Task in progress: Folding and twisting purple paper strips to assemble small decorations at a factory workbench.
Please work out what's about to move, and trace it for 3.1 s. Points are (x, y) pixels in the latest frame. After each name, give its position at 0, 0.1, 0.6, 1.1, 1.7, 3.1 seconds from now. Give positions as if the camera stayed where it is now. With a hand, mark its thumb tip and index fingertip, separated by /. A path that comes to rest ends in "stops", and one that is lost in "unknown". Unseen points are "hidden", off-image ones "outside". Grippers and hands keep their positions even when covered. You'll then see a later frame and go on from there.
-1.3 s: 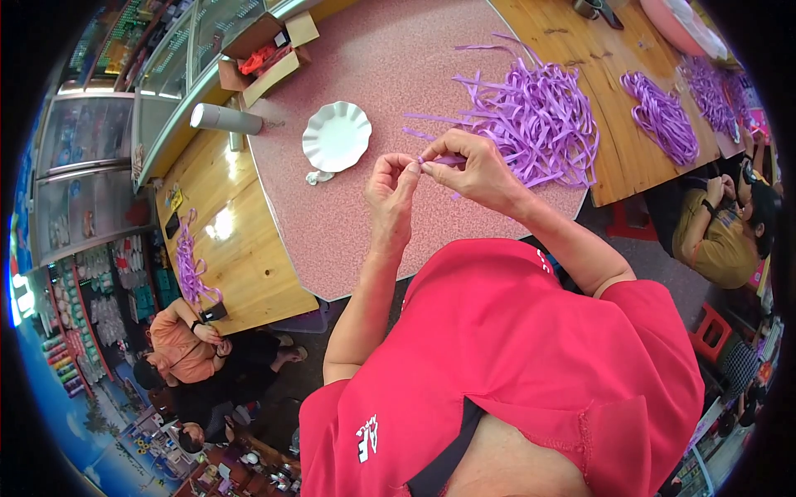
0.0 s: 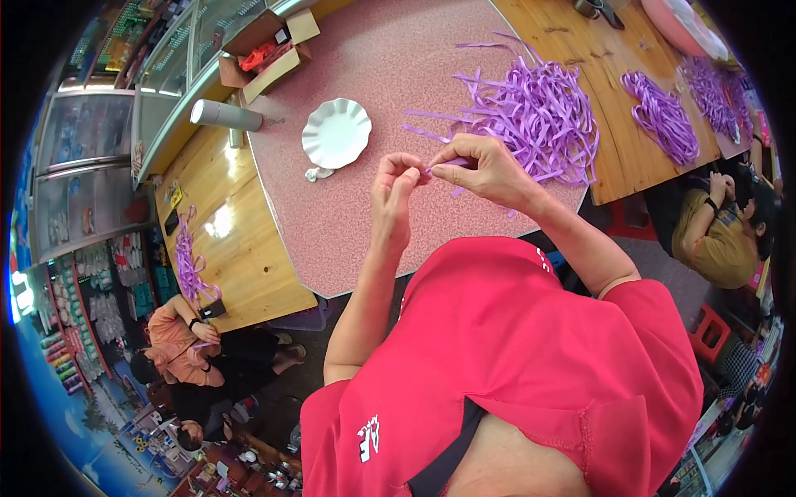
purple paper strip: (429, 169) (430, 168) (422, 201) (407, 226) (407, 209) (434, 178)
left hand: (416, 170)/(417, 164) (424, 175)/(418, 157) (414, 207)/(414, 201) (382, 233)/(387, 236) (353, 226)/(353, 227) (432, 175)/(432, 170)
right hand: (440, 171)/(436, 166) (441, 172)/(437, 167) (432, 198)/(436, 195) (439, 209)/(432, 193) (480, 165)/(480, 162) (445, 178)/(442, 179)

